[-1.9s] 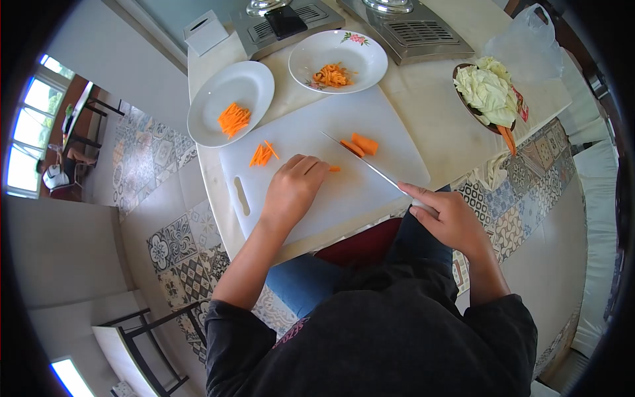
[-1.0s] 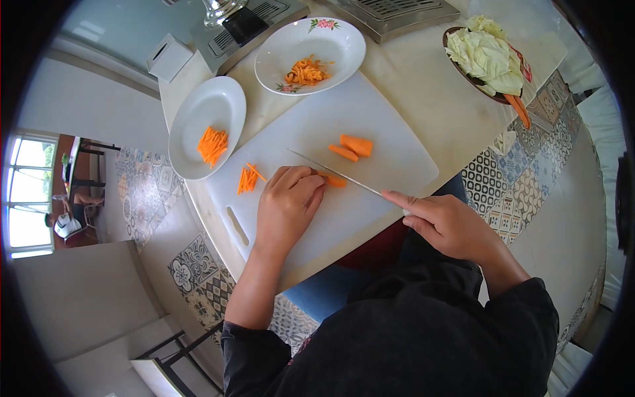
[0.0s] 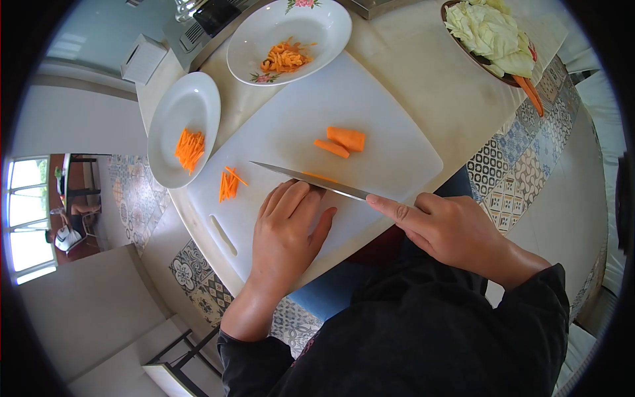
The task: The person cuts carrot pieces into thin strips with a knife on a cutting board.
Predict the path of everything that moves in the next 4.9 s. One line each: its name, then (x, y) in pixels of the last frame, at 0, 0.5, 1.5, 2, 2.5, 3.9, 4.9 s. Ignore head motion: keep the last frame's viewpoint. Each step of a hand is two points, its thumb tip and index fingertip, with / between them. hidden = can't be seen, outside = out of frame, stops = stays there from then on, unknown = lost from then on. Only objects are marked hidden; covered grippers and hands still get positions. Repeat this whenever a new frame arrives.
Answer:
left hand: (325, 212)/(318, 194) (324, 211)/(316, 194) (326, 211)/(321, 197) (327, 211)/(322, 195) (318, 211)/(315, 197) (310, 203)/(311, 199) (308, 204)/(306, 192)
right hand: (409, 231)/(376, 197) (410, 230)/(376, 194) (400, 227)/(365, 196) (398, 227)/(369, 192) (407, 222)/(371, 199) (417, 236)/(386, 207) (413, 238)/(377, 203)

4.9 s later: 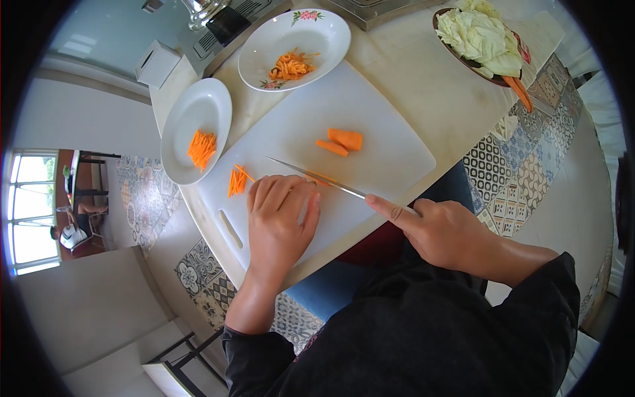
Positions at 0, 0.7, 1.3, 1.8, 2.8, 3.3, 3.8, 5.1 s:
white-handled kitchen knife: (347, 190) (346, 193) (340, 198) (336, 192) (340, 202) (341, 201) (335, 196) (351, 200)
left hand: (310, 199)/(308, 186) (266, 187)/(287, 157) (270, 192)/(278, 160) (300, 221)/(290, 201) (323, 201)/(300, 184) (307, 210)/(292, 163) (308, 207)/(286, 163) (314, 211)/(312, 189)
right hand: (409, 230)/(373, 196) (413, 240)/(370, 199) (395, 239)/(364, 207) (380, 229)/(356, 192) (383, 243)/(359, 204) (390, 242)/(363, 204) (382, 238)/(355, 201) (389, 232)/(364, 196)

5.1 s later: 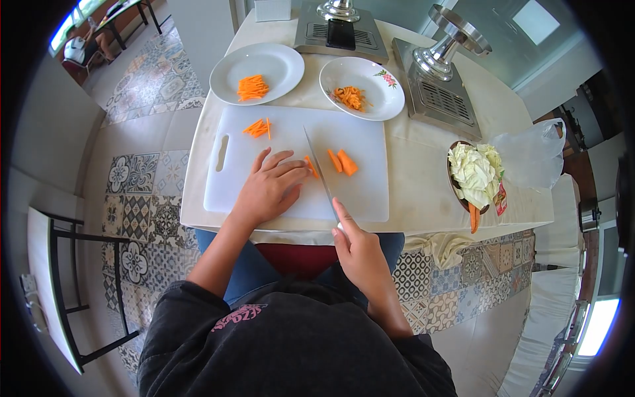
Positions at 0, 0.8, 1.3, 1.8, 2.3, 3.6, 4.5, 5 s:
left hand: (295, 187)/(307, 172) (291, 181)/(301, 155) (291, 181)/(302, 155) (291, 179)/(306, 148) (291, 173)/(305, 145) (300, 188)/(306, 174) (298, 182)/(309, 155) (297, 183)/(308, 155)

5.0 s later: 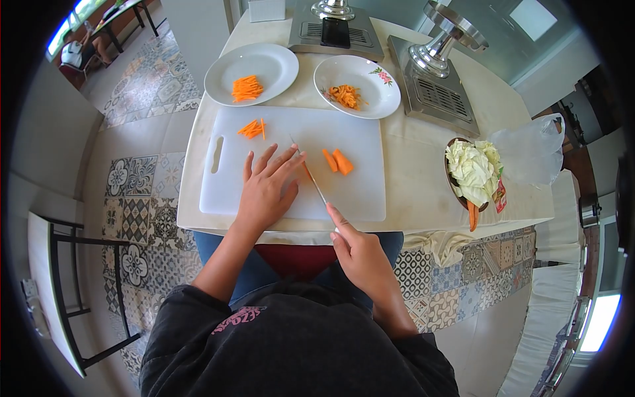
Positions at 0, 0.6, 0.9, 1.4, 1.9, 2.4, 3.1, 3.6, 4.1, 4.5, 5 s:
left hand: (292, 183)/(302, 154) (291, 181)/(302, 153) (294, 180)/(302, 154) (294, 186)/(300, 169) (291, 182)/(295, 170) (286, 179)/(291, 166) (287, 178)/(292, 165) (281, 176)/(284, 160) (282, 177)/(291, 143) (283, 178)/(291, 145) unknown

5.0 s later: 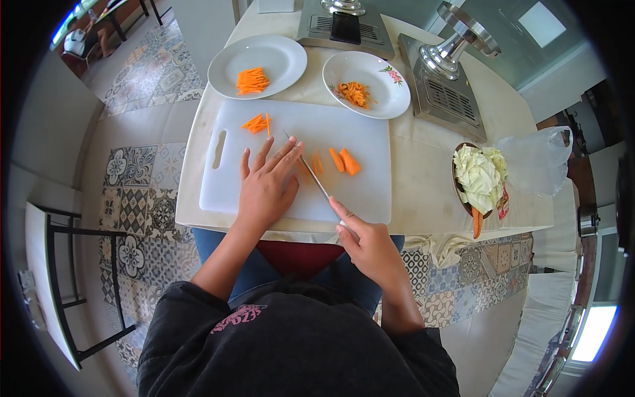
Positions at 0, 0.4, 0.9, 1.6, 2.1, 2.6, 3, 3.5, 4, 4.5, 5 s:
white-handled kitchen knife: (323, 191) (321, 190) (321, 190) (325, 194) (327, 195) (329, 195) (315, 203) (348, 193) (335, 203) stops
right hand: (340, 231)/(334, 201) (341, 230)/(334, 199) (339, 230)/(332, 199) (342, 228)/(335, 199) (339, 229)/(337, 198) (343, 237)/(332, 211) (332, 242)/(319, 217) (357, 236)/(359, 201) (348, 244)/(346, 211) (352, 243)/(353, 210) (345, 243)/(348, 210)

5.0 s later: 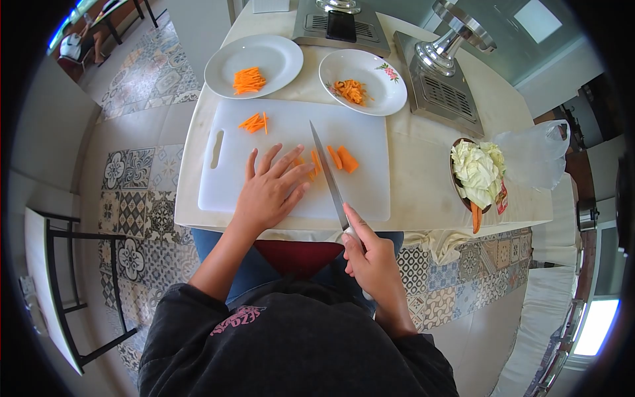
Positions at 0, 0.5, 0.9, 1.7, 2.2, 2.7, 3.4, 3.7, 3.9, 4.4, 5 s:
white-handled kitchen knife: (335, 196) (328, 198) (327, 198) (328, 194) (327, 191) (322, 194) (321, 203) (338, 200) (350, 204) (351, 227) (335, 241)
carrot slice cut into thin strips: (312, 166) (310, 166) (309, 165) (314, 166) (314, 166) (314, 166) (314, 166) (314, 166) (314, 166) (314, 166) (298, 172)
left hand: (303, 185)/(310, 167) (305, 186)/(309, 170) (305, 185)/(310, 169) (301, 165)/(316, 142) (295, 162)/(316, 144) (285, 170)/(291, 146) (295, 149)/(301, 153) (297, 152)/(299, 161) (287, 164)/(282, 163) (284, 179)/(283, 167) (293, 185)/(287, 168)
right hand: (345, 239)/(347, 207) (335, 239)/(338, 208) (332, 239)/(336, 207) (334, 239)/(339, 205) (331, 238)/(337, 204) (327, 241)/(329, 206) (333, 243)/(330, 209) (353, 237)/(348, 204) (359, 238)/(358, 207) (367, 254)/(361, 228) (352, 270)/(345, 243)

